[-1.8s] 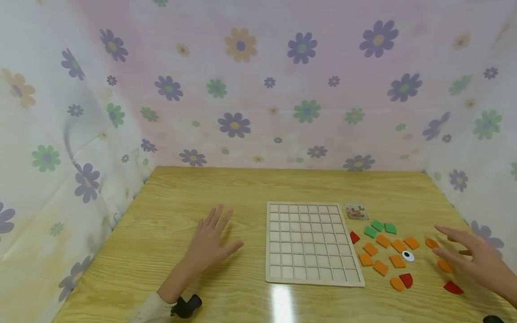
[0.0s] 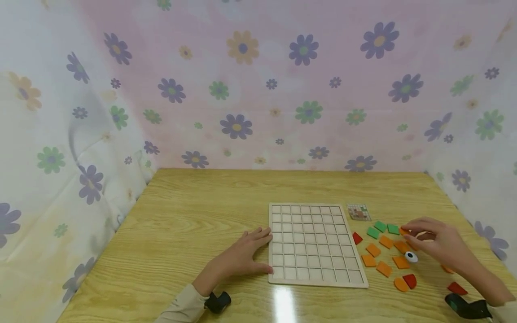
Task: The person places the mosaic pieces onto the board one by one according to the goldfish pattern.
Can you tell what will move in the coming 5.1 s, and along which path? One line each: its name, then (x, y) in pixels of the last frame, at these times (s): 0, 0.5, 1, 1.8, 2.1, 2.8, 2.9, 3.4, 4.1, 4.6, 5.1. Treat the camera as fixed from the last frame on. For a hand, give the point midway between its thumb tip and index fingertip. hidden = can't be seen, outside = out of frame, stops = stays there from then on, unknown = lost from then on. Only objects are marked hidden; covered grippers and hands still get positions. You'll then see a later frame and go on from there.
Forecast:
orange round mosaic piece: (405, 232) (372, 227) (335, 225) (298, 227) (285, 229) (276, 228) stops
right hand: (409, 235) (376, 230) (340, 227) (300, 228) (289, 229) (278, 230) (279, 229) (284, 228) (328, 222) (359, 226) (379, 241)

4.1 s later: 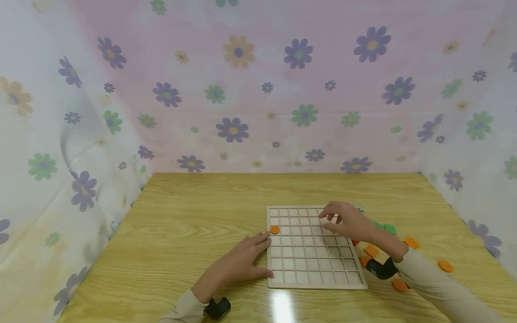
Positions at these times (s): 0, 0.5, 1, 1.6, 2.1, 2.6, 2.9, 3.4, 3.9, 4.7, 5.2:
orange round mosaic piece: (399, 284) (399, 284) (399, 284) (399, 284) (400, 281) (398, 278) (396, 276) (395, 268) (372, 252) (342, 240) (319, 241)
right hand: (326, 223) (357, 227) (377, 241) (401, 279) (405, 284) (402, 281) (400, 280) (400, 269) (378, 254) (347, 241) (323, 243)

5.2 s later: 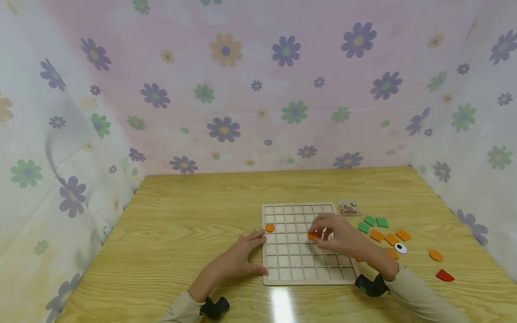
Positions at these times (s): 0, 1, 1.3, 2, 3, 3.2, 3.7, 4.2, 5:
orange round mosaic piece: (313, 237) (277, 247) (272, 248) stops
right hand: (317, 238) (279, 250) (275, 251) (282, 250) (345, 240) (360, 239) (394, 241) (419, 246) (438, 255)

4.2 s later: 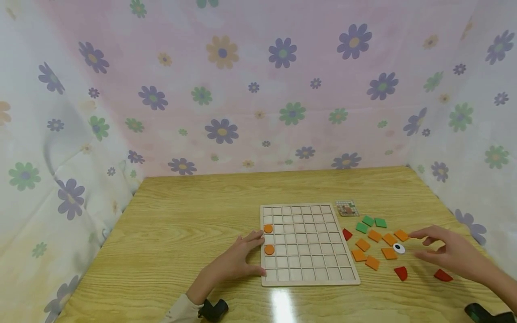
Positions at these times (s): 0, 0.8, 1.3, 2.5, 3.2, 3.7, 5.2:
orange round mosaic piece: hidden (433, 253) (429, 251) (379, 238) (342, 240) (327, 244) (286, 261)
right hand: (417, 247) (436, 255) (432, 253) (383, 240) (346, 243) (330, 247) (286, 265)

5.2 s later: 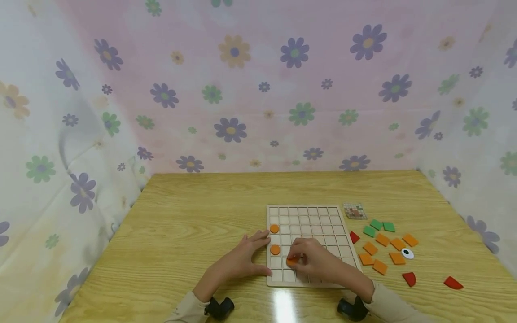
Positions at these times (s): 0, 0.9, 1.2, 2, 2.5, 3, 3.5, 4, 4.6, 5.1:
red quarter-circle mosaic piece: (354, 237) (354, 237) (354, 237) (354, 237) (354, 237) (354, 237) (355, 239) (356, 238) (344, 232) (324, 230)
right hand: (292, 266) (293, 269) (304, 267) (343, 255) (362, 248) (363, 239) (358, 242) (360, 241) (348, 234) (329, 233)

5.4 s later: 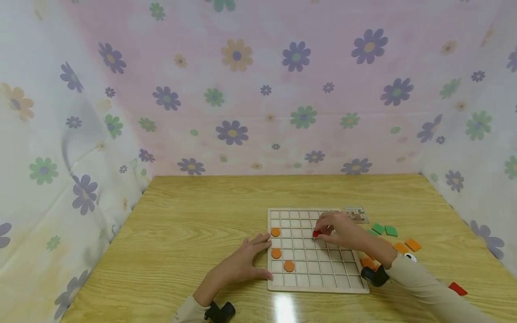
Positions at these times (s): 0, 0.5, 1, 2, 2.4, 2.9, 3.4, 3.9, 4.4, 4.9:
red quarter-circle mosaic piece: (316, 233) (302, 233) (296, 233) stops
orange square mosaic piece: (401, 264) (401, 264) (401, 264) (401, 264) (401, 264) (401, 264) (401, 264) (399, 263) (392, 261) (373, 252)
right hand: (321, 237) (306, 237) (301, 236) (324, 239) (347, 244) (369, 249) (386, 252) (399, 265) (396, 264) (377, 254)

